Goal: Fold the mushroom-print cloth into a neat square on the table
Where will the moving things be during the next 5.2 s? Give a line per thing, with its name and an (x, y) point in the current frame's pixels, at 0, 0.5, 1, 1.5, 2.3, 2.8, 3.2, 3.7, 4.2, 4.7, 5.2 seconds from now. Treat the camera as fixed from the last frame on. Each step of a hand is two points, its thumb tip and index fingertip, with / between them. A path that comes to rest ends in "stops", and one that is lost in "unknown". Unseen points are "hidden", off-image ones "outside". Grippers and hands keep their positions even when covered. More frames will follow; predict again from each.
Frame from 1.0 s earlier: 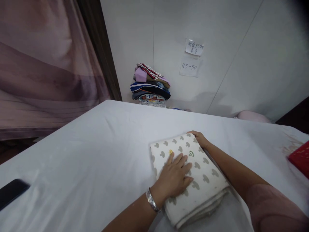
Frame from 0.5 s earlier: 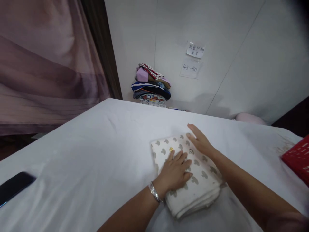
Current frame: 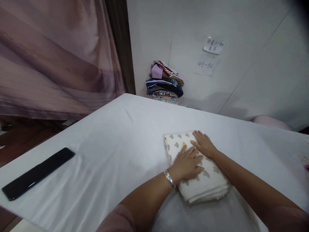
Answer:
white mushroom-print cloth: (196, 164) (196, 165) (179, 155) (178, 154) (185, 161) (182, 175) (183, 174) (194, 179) (192, 179) (206, 175) (206, 176)
left hand: (204, 170)/(203, 158) (175, 139)/(168, 133) (158, 131)/(154, 127) (158, 131)/(154, 128) unknown
right hand: (192, 142)/(192, 134) (192, 141)/(192, 133) (179, 136)/(178, 129) (179, 152)/(178, 140) (174, 182)/(170, 162) (212, 194)/(206, 174) (212, 179)/(216, 164) (219, 176)/(224, 162) (219, 182)/(222, 164) (234, 177)/(238, 164) (231, 175)/(234, 161)

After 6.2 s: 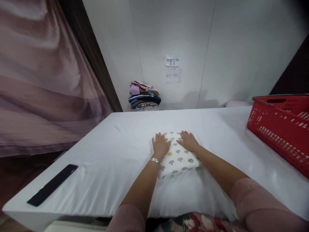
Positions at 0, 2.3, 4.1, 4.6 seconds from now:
white mushroom-print cloth: (176, 153) (174, 149) stops
right hand: (178, 141)/(180, 134) (182, 140)/(182, 135) (198, 160)/(199, 163) (197, 155)/(198, 158)

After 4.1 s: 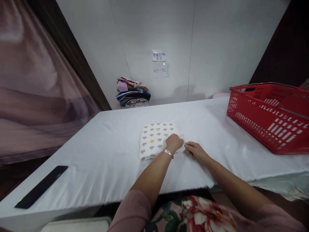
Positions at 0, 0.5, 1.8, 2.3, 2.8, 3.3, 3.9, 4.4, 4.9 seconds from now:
right hand: (185, 145)/(186, 148) (183, 142)/(185, 144) (180, 137)/(184, 140) (181, 136)/(182, 138) (178, 133)/(179, 132) (179, 132)/(179, 133) (179, 131)/(179, 132) (177, 129)/(178, 130) (177, 126)/(178, 128)

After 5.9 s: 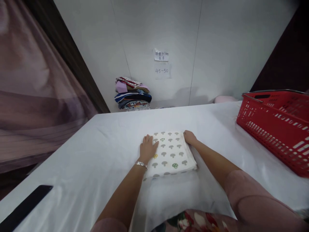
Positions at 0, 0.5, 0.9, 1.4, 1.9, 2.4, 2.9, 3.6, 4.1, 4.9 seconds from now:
white mushroom-print cloth: (168, 153) (168, 153) (167, 153) (168, 152) (167, 151) (162, 151) (160, 152) (160, 154) (155, 160) (154, 157)
left hand: (157, 142)/(152, 137) (157, 142)/(153, 137) (158, 142)/(153, 137) (157, 142)/(153, 137) (153, 149)/(146, 149) (143, 147)/(137, 147) (151, 161)/(149, 155) (133, 170)/(133, 160) (123, 166)/(125, 157) (170, 184)/(170, 173)
right hand: (183, 133)/(183, 136) (167, 139)/(169, 130) (168, 143)/(172, 134) (170, 142)/(175, 134) (170, 142)/(175, 135) (166, 145)/(170, 137) (166, 157)/(165, 149) (178, 172)/(170, 166) (158, 198)/(150, 185) (181, 145)/(184, 149)

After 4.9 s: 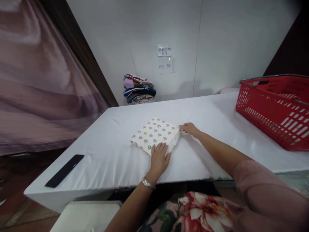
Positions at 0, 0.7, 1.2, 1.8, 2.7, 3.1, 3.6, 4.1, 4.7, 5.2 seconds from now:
white mushroom-print cloth: (156, 135) (157, 136) (156, 135) (157, 135) (158, 141) (173, 141) (170, 139) (167, 106) (169, 119) (168, 119)
left hand: (169, 154)/(170, 146) (168, 155)/(169, 145) (168, 153)/(169, 146) (168, 158)/(168, 147) (144, 147)/(137, 145) (156, 139)/(154, 134) (156, 136)/(153, 136) (152, 99)/(148, 100) (160, 123)/(155, 121) (179, 130)/(180, 123)
right hand: (179, 126)/(182, 130) (178, 129)/(181, 130) (177, 127)/(179, 127) (176, 130)/(179, 130) (172, 135)/(174, 133) (188, 142)/(192, 136) (184, 139)/(187, 129) (182, 103)/(186, 96) (182, 121)/(186, 116) (187, 125)/(187, 120)

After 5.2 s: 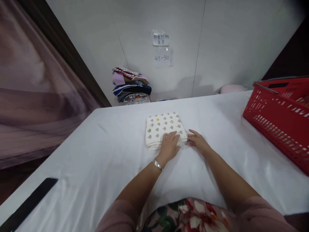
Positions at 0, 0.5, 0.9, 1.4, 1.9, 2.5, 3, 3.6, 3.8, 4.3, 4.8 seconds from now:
white mushroom-print cloth: (165, 130) (165, 129) (166, 130) (165, 130) (166, 129) (167, 131) (169, 134) stops
left hand: (178, 146)/(180, 136) (177, 139)/(178, 132) (179, 141)/(180, 134) (182, 144)/(183, 134) (167, 145)/(167, 139) (151, 142)/(150, 142) (153, 142)/(152, 148) (163, 141)/(159, 134) (164, 142)/(161, 135) (164, 144)/(161, 136) (160, 126)/(155, 122)
right hand: (188, 138)/(188, 130) (186, 137)/(186, 130) (186, 139)/(186, 130) (186, 132)/(187, 129) (185, 136)/(188, 129) (186, 136)/(188, 130) (189, 139)/(189, 131) (189, 141)/(184, 134) (187, 139)/(182, 132) (170, 125)/(172, 119) (170, 125)/(173, 119)

